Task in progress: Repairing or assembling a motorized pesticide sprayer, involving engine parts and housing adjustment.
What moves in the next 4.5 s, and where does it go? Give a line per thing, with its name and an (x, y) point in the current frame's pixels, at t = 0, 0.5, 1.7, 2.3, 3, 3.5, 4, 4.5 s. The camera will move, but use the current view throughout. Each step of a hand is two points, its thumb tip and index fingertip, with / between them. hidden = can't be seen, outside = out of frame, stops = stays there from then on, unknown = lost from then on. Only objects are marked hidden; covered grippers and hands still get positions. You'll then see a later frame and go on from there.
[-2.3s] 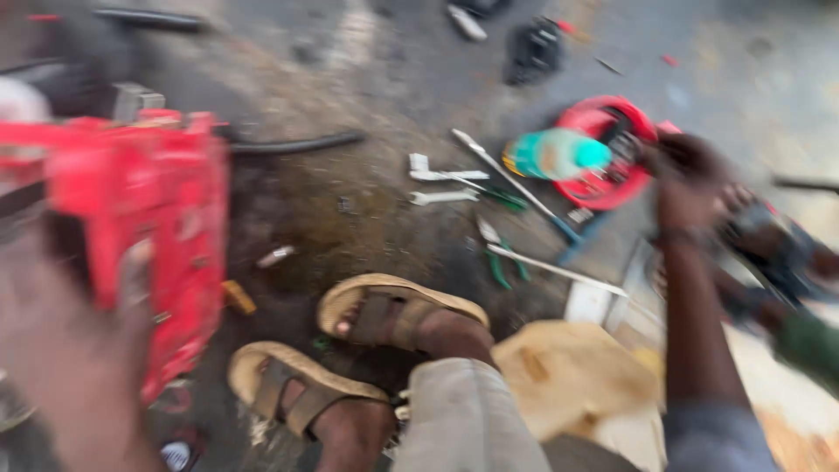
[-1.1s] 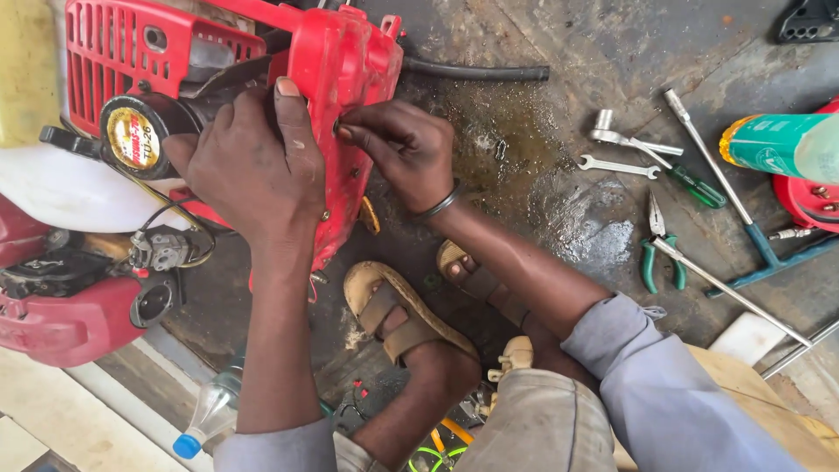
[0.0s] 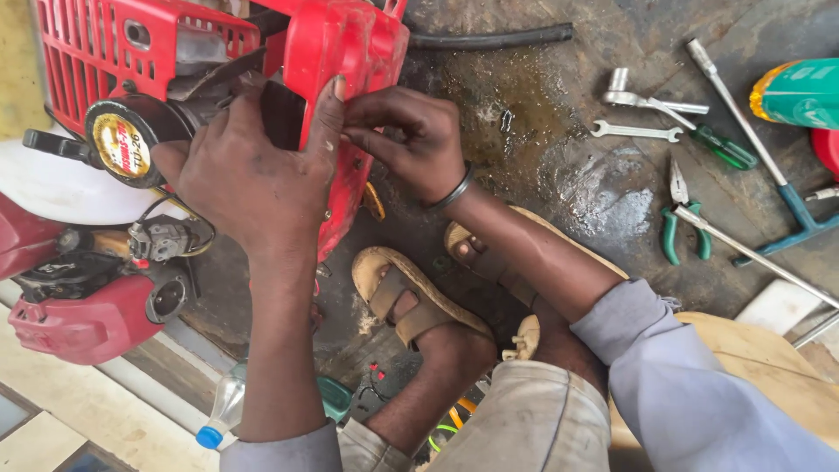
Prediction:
brass-coloured mounting bolt: (343, 135) (324, 224) stops
left hand: (333, 102)/(257, 90) (335, 121)/(293, 121) (311, 94)/(322, 82) (306, 126)/(245, 117) (309, 109)/(243, 128) (320, 104)/(253, 120) (327, 104)/(257, 116) (329, 108)/(260, 108)
right hand: (353, 138)/(353, 116) (436, 191)/(434, 179) outside outside (354, 128)/(348, 108) (351, 134)/(350, 118) (351, 138)/(353, 121) (349, 127)/(351, 110)

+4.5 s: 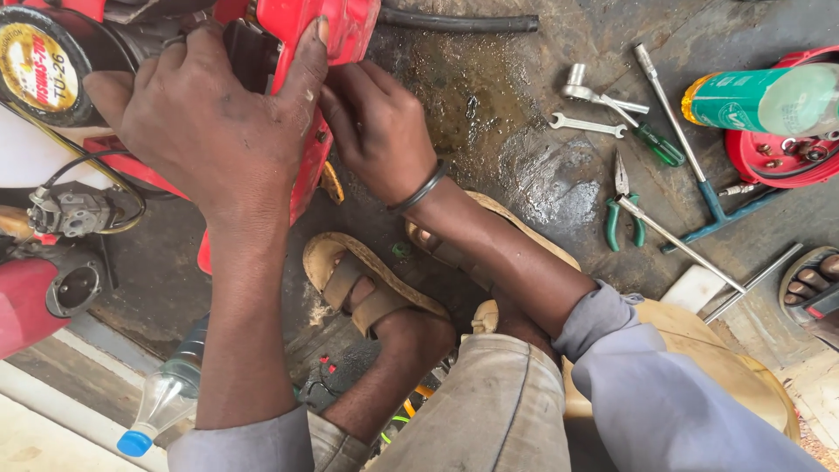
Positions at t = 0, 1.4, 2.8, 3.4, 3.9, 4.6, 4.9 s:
brass-coloured mounting bolt: (319, 135) (319, 135) (255, 199) (251, 203) (243, 197) (332, 221) (422, 231)
left hand: (305, 64)/(221, 56) (283, 96)/(225, 73) (253, 210)/(268, 192) (248, 215)/(263, 196) (241, 213)/(262, 191) (318, 230)/(331, 210) (396, 214)/(415, 212)
right hand: (323, 92)/(326, 73) (336, 138)/(335, 153) (311, 151)/(311, 145) (312, 151)/(312, 145) (300, 160)/(306, 144) (355, 156)/(359, 142) (547, 219)/(546, 213)

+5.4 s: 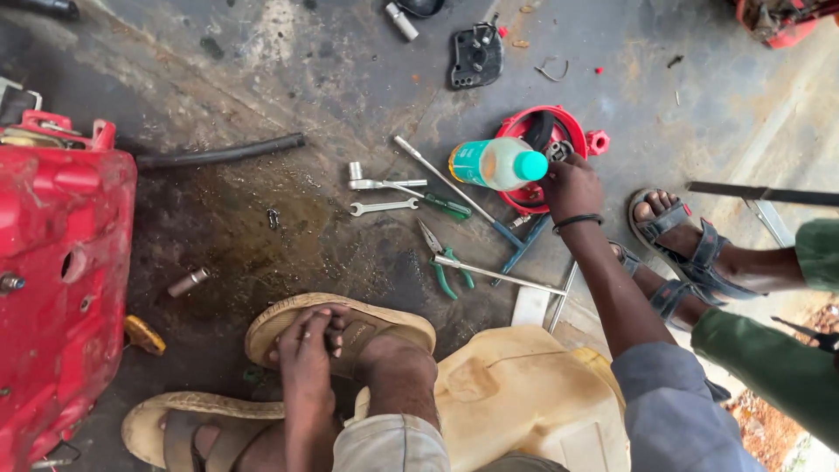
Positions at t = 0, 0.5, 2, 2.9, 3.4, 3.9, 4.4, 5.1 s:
brass-coloured mounting bolt: hidden hidden (379, 286) (110, 381) hidden hidden hidden hidden
left hand: (323, 316)/(340, 314) (367, 289)/(369, 288) (369, 279)/(375, 281) outside outside outside outside outside
right hand: (538, 176)/(543, 169) (537, 181)/(545, 175) (385, 286)/(383, 272) (102, 399)/(98, 373) (74, 396)/(77, 373) (72, 363)/(82, 383) (71, 383)/(75, 387) (64, 397)/(70, 379)

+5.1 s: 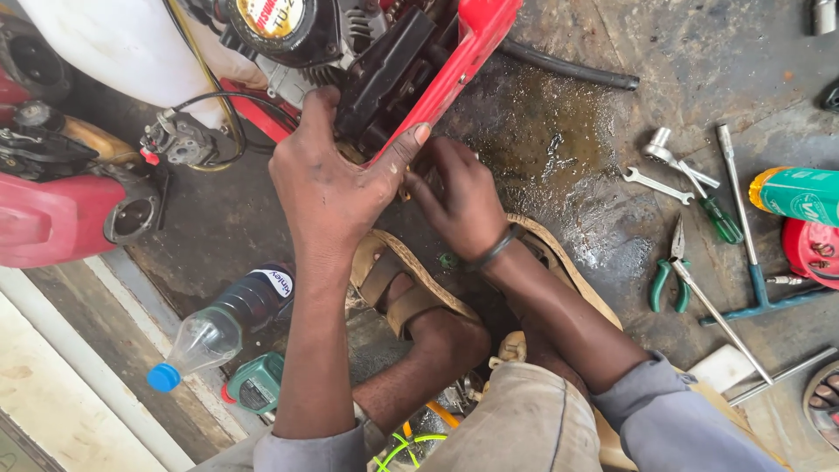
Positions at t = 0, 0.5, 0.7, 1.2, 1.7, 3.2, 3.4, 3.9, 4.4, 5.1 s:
bolt with washer: hidden hidden hidden hidden hidden hidden hidden hidden (621, 307) (533, 287)
left hand: (426, 128)/(342, 97) (427, 131)/(345, 100) (426, 129)/(347, 102) (396, 137)/(337, 94) (416, 203)/(398, 177) (573, 287)/(572, 278) (575, 276)/(577, 269) (590, 284)/(588, 272) (620, 341)/(630, 303) (528, 300)/(529, 278)
right hand: (408, 169)/(413, 159) (405, 161)/(409, 161) (415, 152)/(401, 184) (488, 182)/(478, 207) outside outside outside outside (655, 305)/(641, 297) (548, 291)/(544, 271)

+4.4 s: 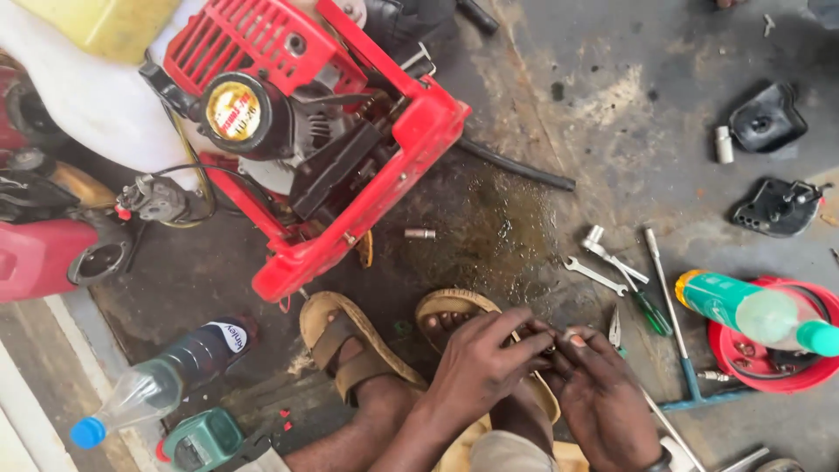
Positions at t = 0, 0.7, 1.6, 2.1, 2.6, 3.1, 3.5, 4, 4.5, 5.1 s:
bolt with washer: (551, 344) (474, 320) (427, 325) (413, 318) hidden hidden hidden hidden hidden hidden
left hand: (542, 368)/(547, 332) (470, 332)/(472, 313) (441, 338)/(441, 313) (413, 328)/(414, 309) (379, 342)/(382, 320) (208, 206)/(276, 209) (256, 187)/(279, 181) (280, 193)/(309, 189) (285, 199)/(309, 205) (296, 203)/(312, 211)
right hand: (578, 342)/(567, 336) (486, 323)/(483, 305) (449, 342)/(447, 317) (423, 337)/(403, 319) (426, 307)/(413, 297) (435, 237)/(440, 221) (407, 224)/(409, 213) (417, 215)/(416, 205) stops

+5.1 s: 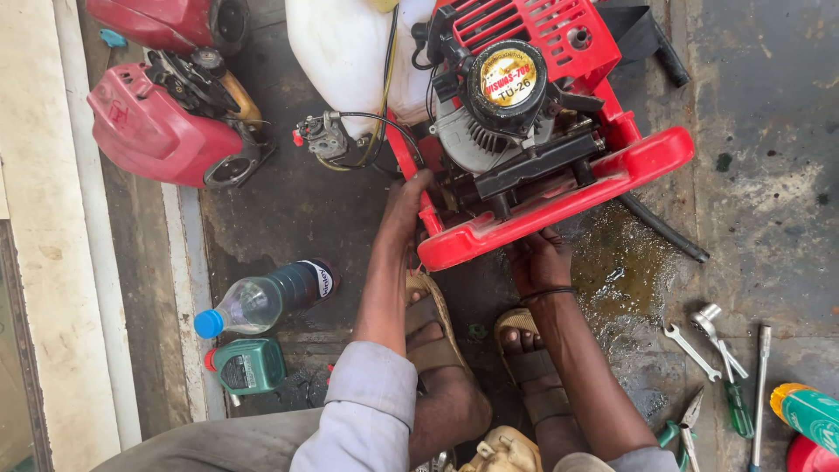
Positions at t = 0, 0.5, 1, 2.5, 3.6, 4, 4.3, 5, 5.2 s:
silver socket wrench with sliding T-bar: (721, 344) (721, 344) (721, 344) (721, 344) (721, 344) (721, 344) (706, 352) (542, 267) (540, 256)
left hand: (428, 176)/(434, 190) (427, 173)/(435, 189) (427, 173)/(435, 189) (420, 192)/(430, 208) (413, 162)/(418, 166) (521, 299)/(521, 302) (601, 361)/(598, 361) (505, 258)/(518, 263) (504, 248)/(503, 237)
right hand: (525, 226)/(525, 220) (524, 225)/(528, 218) (527, 224)/(520, 225) (521, 245)/(503, 251) (662, 442)/(666, 451) (715, 440)/(750, 430) (707, 369)/(718, 365) (534, 277)/(541, 255) (515, 265)/(534, 247)

